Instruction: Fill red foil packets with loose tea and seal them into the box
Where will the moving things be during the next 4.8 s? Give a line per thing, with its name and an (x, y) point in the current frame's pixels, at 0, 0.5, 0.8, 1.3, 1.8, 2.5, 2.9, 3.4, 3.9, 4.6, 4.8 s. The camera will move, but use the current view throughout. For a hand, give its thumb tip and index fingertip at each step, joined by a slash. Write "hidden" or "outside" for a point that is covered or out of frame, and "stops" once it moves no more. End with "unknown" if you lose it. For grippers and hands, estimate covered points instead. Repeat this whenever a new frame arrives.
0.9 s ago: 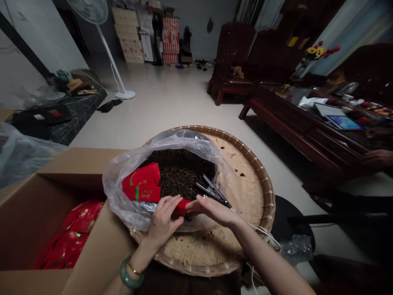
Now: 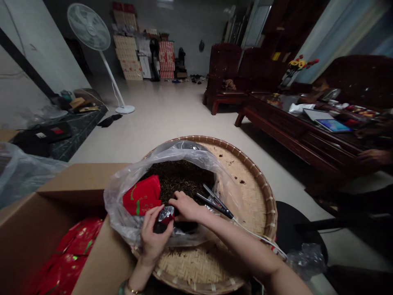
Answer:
red foil packet: (165, 218) (164, 216) (163, 216) (163, 216) (163, 216) (166, 219) (172, 218) (181, 218) (183, 219) (183, 220) (181, 216)
handful of loose tea leaves: hidden hidden hidden (189, 204) (190, 205) (194, 208) (195, 208) (200, 209) (195, 204) (190, 208) (190, 209)
left hand: (168, 217)/(164, 206) (167, 216)/(163, 207) (166, 216)/(162, 207) (167, 216)/(162, 207) (167, 217)/(162, 207) (172, 217)/(166, 206) (176, 218)/(170, 204) (181, 221)/(183, 208) (182, 221)/(185, 211) (180, 218)/(182, 219) (180, 215)/(184, 217)
right hand: (173, 222)/(168, 206) (174, 219)/(170, 210) (179, 206)/(176, 195) (192, 193)/(182, 197) (192, 198)/(185, 197) (196, 200)/(189, 199) (198, 197)/(188, 201) (206, 204)/(195, 202) (193, 216)/(188, 201) (194, 217)/(184, 206) (194, 219)/(183, 209)

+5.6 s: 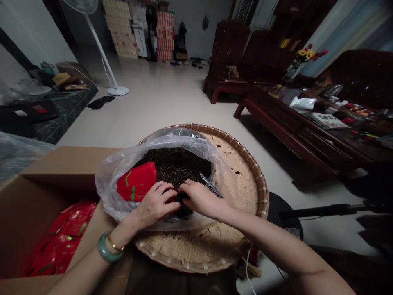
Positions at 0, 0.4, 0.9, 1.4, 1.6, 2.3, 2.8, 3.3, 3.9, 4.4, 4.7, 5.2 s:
red foil packet: (176, 202) (175, 201) (173, 201) (173, 204) (173, 204) (174, 205) (177, 205) (178, 205) (180, 211) stops
black corded heat-sealing iron: (210, 186) (210, 186) (210, 186) (210, 186) (210, 186) (210, 186) (210, 186) (205, 185) (194, 197) (195, 194) stops
left hand: (178, 204)/(180, 204) (178, 204)/(176, 205) (176, 203)/(173, 201) (177, 205)/(173, 204) (176, 206)/(173, 204) (178, 207)/(177, 204) (184, 216)/(184, 208) (188, 207)/(185, 202) (190, 211)/(188, 208) stops
right hand: (187, 198)/(179, 196) (186, 199)/(179, 201) (183, 201)/(172, 197) (178, 216)/(181, 205) (180, 213)/(180, 206) (191, 196)/(185, 186) (182, 202)/(179, 202) (209, 193)/(208, 183) (196, 201)/(192, 193) (196, 203)/(194, 191) (195, 202)/(192, 190) (192, 202)/(190, 189)

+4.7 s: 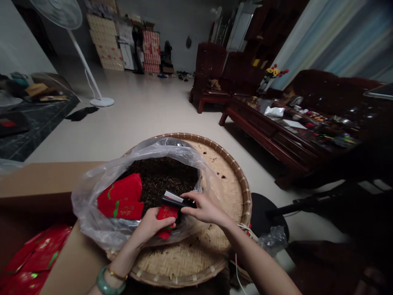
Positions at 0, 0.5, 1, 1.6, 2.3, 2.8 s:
black corded heat-sealing iron: (179, 201) (177, 200) (177, 199) (191, 189) (200, 195) (189, 190)
left hand: (177, 219)/(174, 216) (176, 218)/(173, 216) (176, 218)/(173, 216) (175, 218)/(172, 217) (177, 226)/(174, 225) (172, 217)/(170, 214)
right hand: (181, 210)/(179, 199) (179, 211)/(176, 198) (179, 209)/(177, 198) (196, 195)/(196, 188) (178, 192)/(173, 202) (194, 198)/(191, 185)

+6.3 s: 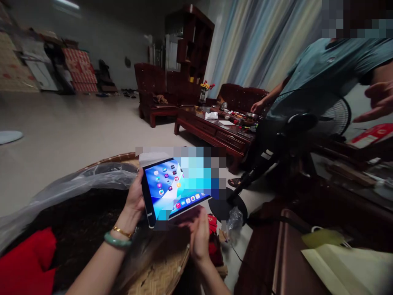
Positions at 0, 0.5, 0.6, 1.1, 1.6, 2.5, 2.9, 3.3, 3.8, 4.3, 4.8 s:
tablet with folding cover: (177, 189) (180, 190) (181, 189) (181, 192) (180, 194) (183, 194) stops
left hand: (145, 168)/(160, 165) (146, 169)/(162, 167) (147, 169)/(164, 168) (147, 172)/(162, 170) (146, 172)/(163, 170) stops
right hand: (202, 211)/(194, 207) (205, 205)/(198, 193) (195, 206)/(190, 194) (210, 194)/(212, 183) (211, 195)/(210, 184) (210, 201)/(204, 190) (218, 201)/(213, 189) (212, 201)/(211, 187) (213, 202)/(212, 188) (191, 217)/(186, 206) (211, 204)/(209, 191)

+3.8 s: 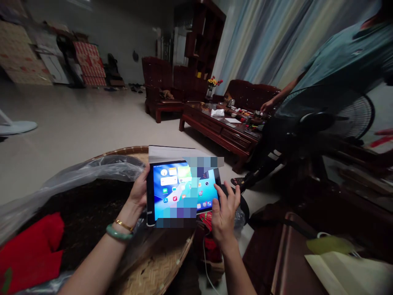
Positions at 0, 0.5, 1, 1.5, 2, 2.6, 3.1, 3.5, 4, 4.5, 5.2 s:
right hand: (215, 200)/(215, 186) (192, 213)/(187, 202) (213, 201)/(211, 189) (214, 202)/(212, 189) (212, 201)/(212, 189) (194, 212)/(189, 202) (209, 206)/(205, 196) (217, 206)/(209, 197) (218, 206)/(207, 199) (211, 208)/(202, 200) (189, 212)/(183, 202)

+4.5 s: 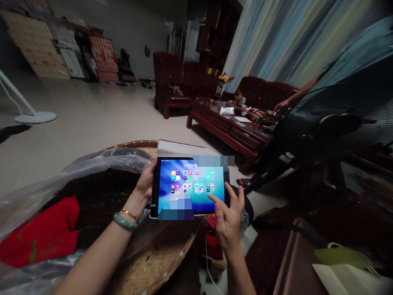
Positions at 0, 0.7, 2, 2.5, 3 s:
right hand: (218, 205)/(209, 196) (196, 207)/(190, 197) (215, 208)/(203, 202) (205, 214)/(197, 205) (228, 199)/(223, 190)

